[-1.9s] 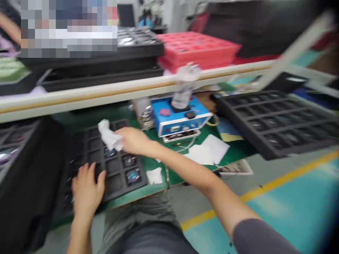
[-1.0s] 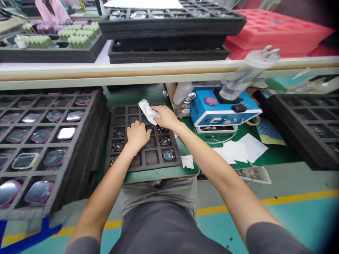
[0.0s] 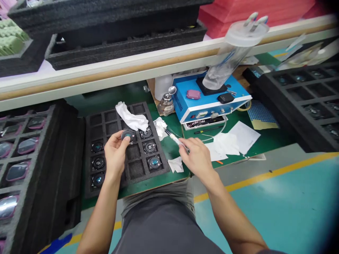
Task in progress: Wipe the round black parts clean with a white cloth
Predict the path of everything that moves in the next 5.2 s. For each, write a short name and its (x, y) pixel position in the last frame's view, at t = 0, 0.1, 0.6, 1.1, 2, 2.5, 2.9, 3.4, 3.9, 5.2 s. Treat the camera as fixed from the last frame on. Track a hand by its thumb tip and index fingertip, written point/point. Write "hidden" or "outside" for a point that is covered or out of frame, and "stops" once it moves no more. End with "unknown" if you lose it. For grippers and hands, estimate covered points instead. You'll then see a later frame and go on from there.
round black watch case: (129, 136) (132, 137) (129, 143) (128, 142) (128, 145) (127, 145) (127, 145) (123, 145) (124, 146) (129, 155)
white syringe-like applicator with black tip: (176, 140) (171, 139) (161, 122) (158, 122) (142, 148) (143, 149) (143, 147) (159, 131) (167, 140) (148, 139)
left hand: (130, 137)/(125, 133) (134, 139)/(128, 137) (132, 144)/(128, 140) (131, 144)/(126, 142) (134, 146)/(127, 147) (131, 147)/(124, 148) (131, 149)/(124, 149) (122, 147)/(123, 141) (121, 146)/(124, 138) (128, 152)/(136, 139)
right hand: (181, 146)/(177, 141) (179, 143)/(175, 139) (160, 120)/(160, 121) (158, 123)/(153, 122) (135, 142)/(133, 145) (133, 143)/(131, 143) (131, 143)/(129, 141) (162, 135)/(155, 125) (162, 141)/(158, 137) (137, 157)/(129, 154)

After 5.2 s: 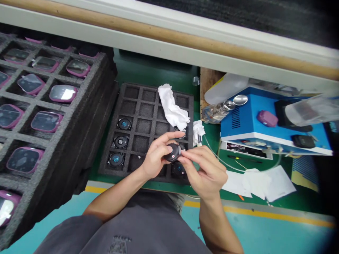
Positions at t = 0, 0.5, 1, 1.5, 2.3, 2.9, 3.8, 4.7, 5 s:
round black watch case: (173, 152) (174, 153) (180, 146) (172, 147) (171, 147) (170, 147) (133, 136) (171, 140) (174, 145)
round black watch case: hidden hidden hidden hidden hidden hidden (179, 149) (194, 153) (197, 156)
left hand: (174, 148)/(184, 135) (178, 147)/(183, 140) (177, 143)/(178, 137) (168, 136)/(178, 139) (168, 136)/(177, 140) (167, 135)/(178, 141) (119, 127)/(134, 127) (162, 134)/(172, 125) (167, 137)/(177, 131)
right hand: (180, 158)/(179, 154) (183, 155)/(177, 151) (184, 153)/(183, 151) (172, 156)/(175, 157) (171, 156)/(173, 157) (168, 156)/(170, 158) (180, 152)/(183, 144) (206, 147)/(194, 140) (205, 144)/(192, 147)

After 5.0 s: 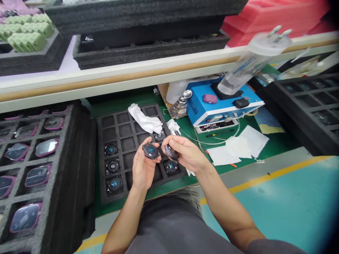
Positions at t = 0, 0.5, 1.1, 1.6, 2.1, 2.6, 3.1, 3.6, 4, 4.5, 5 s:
round black watch case: (150, 151) (154, 155) (153, 155) (154, 156) (153, 157) (153, 157) (153, 156) (153, 155) (153, 155) (153, 155) (154, 148)
round black watch case: (171, 152) (170, 154) (166, 157) (162, 153) (160, 153) (160, 152) (161, 150) (161, 149) (161, 150) (160, 151) (170, 148)
left hand: (141, 148)/(150, 139) (145, 152)/(155, 143) (146, 151)/(155, 147) (146, 151)/(158, 149) (145, 150)/(158, 150) (145, 151)/(157, 150) (146, 150)/(156, 148) (146, 149)/(157, 148) (145, 148)/(157, 150) (145, 148)/(158, 151) (153, 151)/(150, 141)
right hand: (168, 140)/(164, 147) (164, 143)/(159, 149) (161, 144)/(155, 149) (159, 141)/(153, 143) (158, 141)/(153, 143) (158, 140)/(153, 141) (158, 138)/(157, 137) (158, 138)/(156, 138) (157, 139)/(155, 138) (158, 139)/(155, 138) (170, 142)/(165, 141)

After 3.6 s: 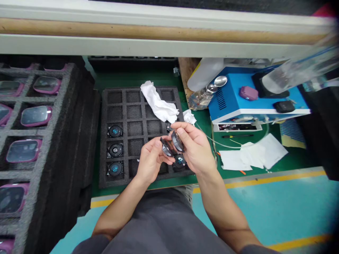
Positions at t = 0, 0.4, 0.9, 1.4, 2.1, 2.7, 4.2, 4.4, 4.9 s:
round black watch case: (166, 147) (167, 147) (166, 147) (171, 139) (172, 143) (169, 143) (161, 142) (158, 142) hidden
left hand: (161, 139)/(170, 139) (160, 137)/(171, 141) (160, 137)/(171, 143) (170, 144)/(167, 130) (174, 145)/(169, 138) (175, 147)/(164, 141) (166, 145)/(158, 143) (164, 146)/(156, 143) unknown
right hand: (177, 128)/(172, 127) (176, 129)/(171, 127) (177, 130)/(171, 127) (184, 133)/(177, 132) (181, 135)/(177, 132) (180, 142)/(179, 146) (177, 141)/(177, 147) (171, 143)/(171, 147) (133, 149)/(134, 157)

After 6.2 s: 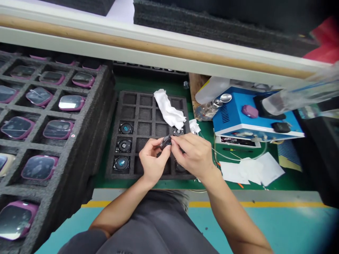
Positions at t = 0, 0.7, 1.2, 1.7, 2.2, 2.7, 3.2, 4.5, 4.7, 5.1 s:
round black watch case: (166, 143) (167, 142) (165, 141) (164, 144) (174, 149) (173, 151) (167, 152) (172, 148) (172, 148) (175, 145)
left hand: (171, 145)/(167, 141) (172, 145)/(168, 138) (169, 142)/(165, 137) (164, 144)/(165, 133) (173, 148)/(177, 142) (159, 142)/(175, 147) (156, 136)/(171, 151) (167, 143)/(177, 144) (167, 144)/(176, 144) (170, 146)/(172, 138)
right hand: (173, 142)/(170, 141) (178, 142)/(171, 142) (187, 130)/(184, 142) (160, 154)/(160, 130) (169, 154)/(176, 142) (168, 152)/(179, 150) (166, 155)/(170, 152) (172, 152)/(175, 154) (172, 152)/(174, 154) (176, 149)/(178, 150)

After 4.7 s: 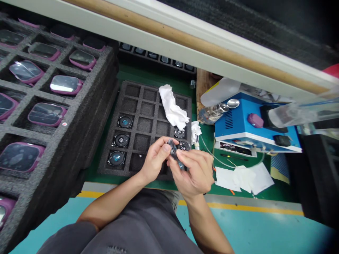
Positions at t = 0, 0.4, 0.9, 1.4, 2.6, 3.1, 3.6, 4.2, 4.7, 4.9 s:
round black watch case: (173, 149) (177, 146) (175, 148) (174, 150) (181, 154) (180, 154) (186, 149) (184, 152) stops
left hand: (170, 144)/(178, 145) (173, 146)/(174, 138) (172, 144)/(175, 142) (171, 142)/(178, 147) (177, 157)/(181, 154) (176, 157)/(180, 154) (180, 159)/(182, 151) (182, 162)/(177, 152) (182, 163)/(176, 153) (182, 164)/(174, 153)
right hand: (173, 153)/(176, 156) (177, 150)/(181, 152) (173, 154)/(177, 154) (178, 156)/(182, 145) (183, 156)/(183, 153) (182, 155)/(181, 154) (191, 143)/(186, 135) (187, 141)/(175, 137) stops

